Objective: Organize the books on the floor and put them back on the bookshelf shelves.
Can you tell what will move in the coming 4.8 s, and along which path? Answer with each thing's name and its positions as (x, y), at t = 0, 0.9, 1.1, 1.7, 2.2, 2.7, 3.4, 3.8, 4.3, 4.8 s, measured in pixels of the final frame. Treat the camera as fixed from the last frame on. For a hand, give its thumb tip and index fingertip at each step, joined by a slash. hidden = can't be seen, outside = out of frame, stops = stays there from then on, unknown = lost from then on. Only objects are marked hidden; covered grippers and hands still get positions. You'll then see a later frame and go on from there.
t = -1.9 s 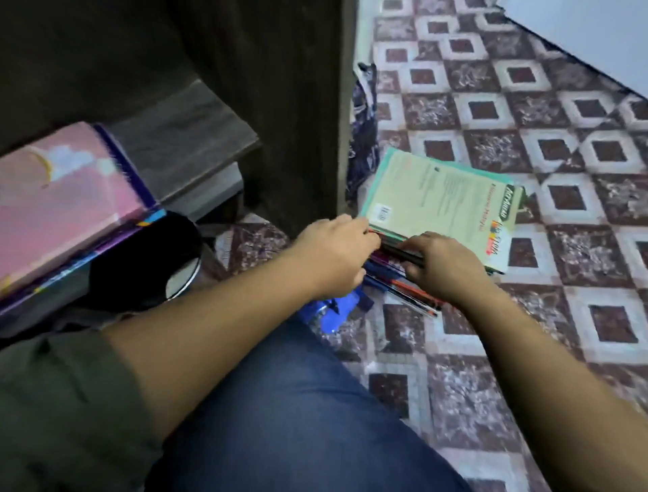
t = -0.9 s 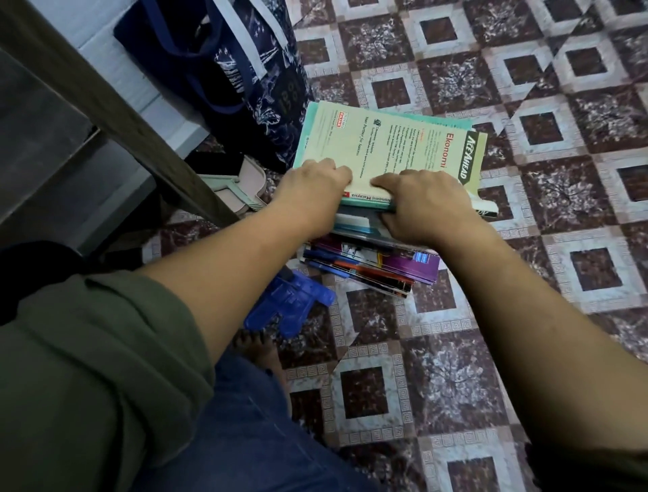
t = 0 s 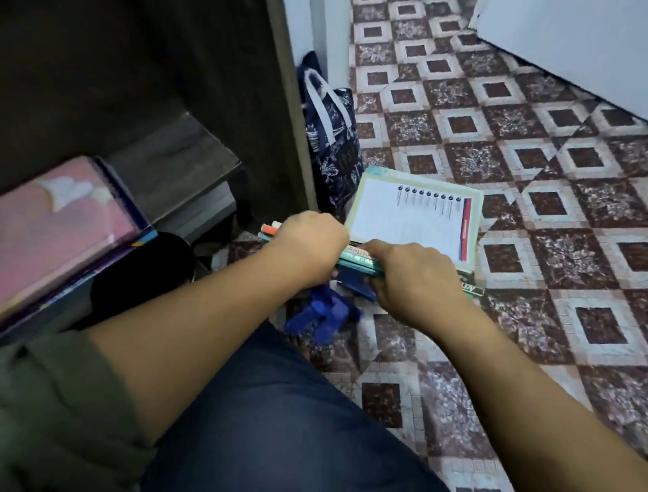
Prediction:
pale green Ekonomi and OMG workbooks: (361, 260) (96, 228) (94, 226) (77, 225) (66, 224) stops
PBD Plus workbook with white contents page: (417, 216) (417, 216) (417, 216) (417, 216) (417, 216) (414, 216) (429, 210) (397, 275) (146, 238) outside
green and pink Anjakan workbooks: hidden hidden hidden hidden hidden hidden (421, 223) (389, 287) (105, 284) outside
left hand: (339, 262)/(341, 240) outside (27, 319)/outside (96, 297)/(45, 248) (363, 272)/(362, 249) (370, 258)/(383, 225) (386, 213)/(397, 210) (363, 274)/(368, 260) (85, 272)/(98, 241) outside
right hand: (368, 267)/(354, 238) (47, 282)/(4, 276) (70, 289)/(22, 254) (144, 264)/(130, 230) (394, 274)/(394, 252) (416, 266)/(416, 222) (442, 229)/(435, 214) (401, 289)/(403, 269) (176, 248)/(162, 224) outside

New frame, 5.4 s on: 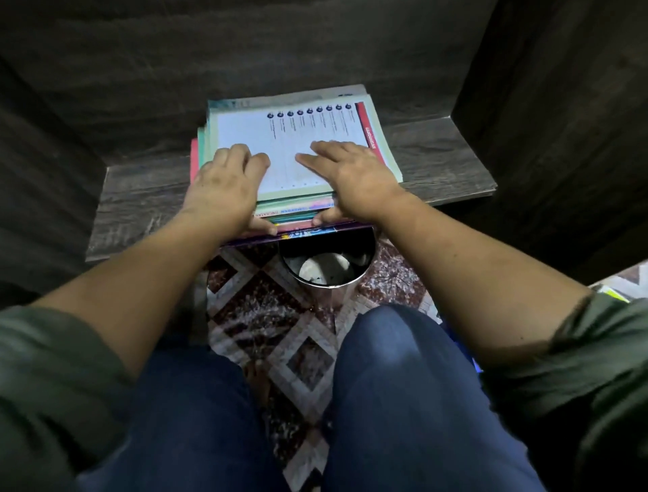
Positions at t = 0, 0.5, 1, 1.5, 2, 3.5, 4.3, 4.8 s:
stack of comics with yellow cover: (613, 294) (613, 294) (613, 294) (644, 347) outside outside outside outside
left hand: (276, 236)/(257, 164) (484, 309)/(492, 274) (586, 371)/(603, 350) (569, 342)/(602, 329) (580, 324)/(607, 318) (598, 334)/(615, 317) outside (630, 330)/outside
right hand: (318, 220)/(300, 150) (512, 339)/(508, 329) (619, 396)/(635, 370) (608, 379)/(633, 336) (609, 372)/(635, 339) (629, 369)/(636, 335) outside outside

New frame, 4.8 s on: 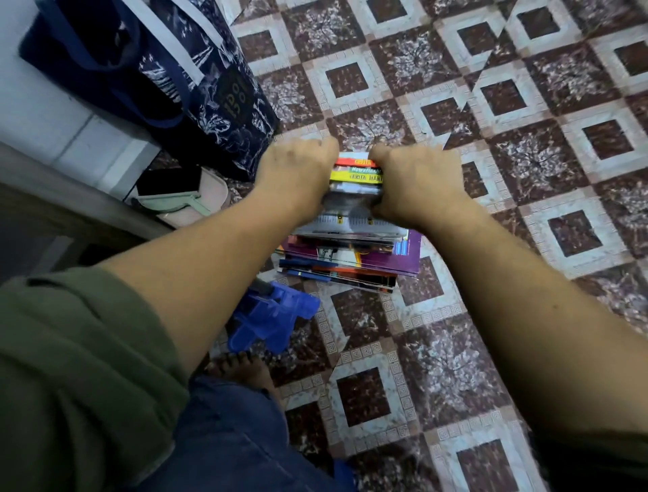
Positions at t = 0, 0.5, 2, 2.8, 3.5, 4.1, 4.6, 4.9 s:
stack of comics with yellow cover: (356, 174) (281, 333) outside outside stops
left hand: (320, 191)/(319, 157) (248, 333)/(246, 305) outside outside outside outside unknown
right hand: (373, 197)/(376, 162) (290, 382)/(296, 310) outside outside outside outside outside outside

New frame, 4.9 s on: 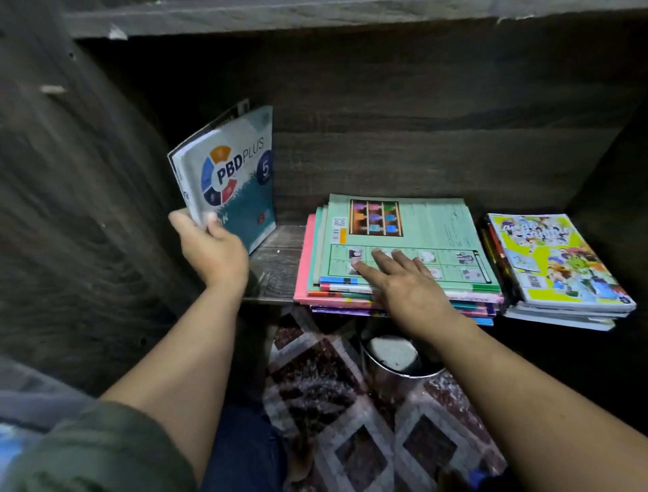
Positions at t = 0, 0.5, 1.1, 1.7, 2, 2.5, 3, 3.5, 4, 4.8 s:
pale green Ekonomi and OMG workbooks: (417, 292) (417, 292) (417, 292) (417, 292) (417, 292) (417, 292) (417, 292) (417, 292) (417, 292) (391, 236)
PBD Plus workbook with white contents page: (231, 183) (205, 180) (142, 172) stops
green and pink Anjakan workbooks: (403, 241) (403, 241) (403, 241) (402, 232) (390, 224) (290, 187) (221, 199) (206, 192) (174, 230) (174, 230)
left hand: (208, 217)/(199, 216) (187, 195)/(127, 151) (356, 276)/(353, 232) (379, 271)/(382, 246) (375, 242)/(372, 223) (269, 194)/(208, 133) (203, 198)/(179, 160) (218, 228)/(149, 190) (364, 299)/(361, 255) (366, 274)/(384, 245)
right hand: (375, 288)/(354, 254) (371, 283)/(354, 251) (413, 305)/(411, 246) (443, 275)/(431, 245) (435, 235)/(445, 184) (374, 305)/(368, 264) (374, 309)/(368, 262) (385, 301)/(367, 261) (421, 311)/(411, 254) (437, 276)/(436, 243)

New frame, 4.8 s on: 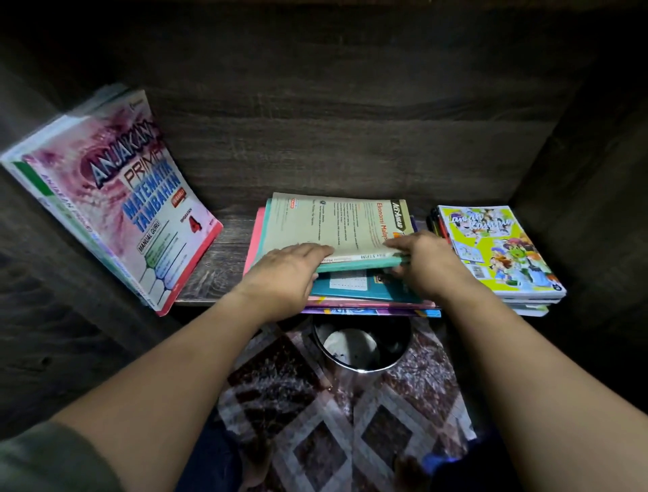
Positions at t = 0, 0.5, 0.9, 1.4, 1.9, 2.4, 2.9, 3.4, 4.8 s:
pale green Ekonomi and OMG workbooks: (339, 231) (277, 180) (186, 188) (168, 190) (149, 198) stops
teal Strategi book and pink workbook: (354, 284) (354, 284) (354, 284) (354, 284) (354, 284) (354, 284) (335, 253) (333, 236) (161, 183)
left hand: (313, 272)/(332, 240) (241, 204)/(232, 200) (159, 184)/(94, 123) (119, 179)/(106, 147) (253, 230)/(238, 173) (329, 299)/(335, 263) (329, 292)/(340, 260) (325, 274)/(344, 239) (115, 165)/(52, 104)
right hand: (387, 271)/(386, 237) (344, 267)/(343, 219) (330, 305)/(323, 260) (329, 309)/(322, 260) (364, 307)/(356, 259) (386, 309)/(375, 264) (387, 310)/(375, 251) (391, 263)/(388, 234) (332, 304)/(324, 275)

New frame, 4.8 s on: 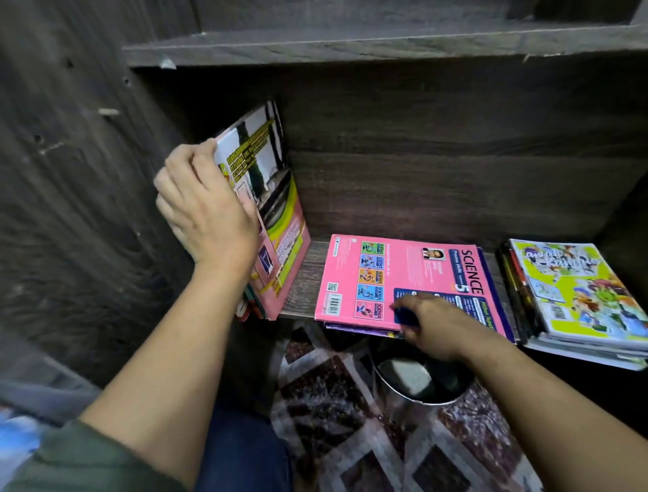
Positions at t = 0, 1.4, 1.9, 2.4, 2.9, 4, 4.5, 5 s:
teal Strategi book and pink workbook: (261, 208) (240, 205) (240, 205) (240, 205) (240, 205) (235, 253) (239, 255) (230, 236)
pink Science and purple workbooks: (405, 284) (405, 281) (405, 279) (397, 268) (346, 199) (272, 221) (267, 210) (263, 212)
left hand: (235, 193)/(203, 148) (396, 325)/(389, 294) (396, 305)/(393, 285) (400, 298)/(393, 270) (318, 254)/(293, 245) (243, 185)/(180, 147) (246, 188)/(191, 143) (221, 213)/(178, 150)
right hand: (398, 328)/(390, 299) (453, 353)/(441, 291) (448, 348)/(442, 280) (456, 279)/(448, 258) (402, 335)/(405, 296) (281, 338)/(303, 276) (273, 325)/(291, 260) (292, 264)/(283, 220)

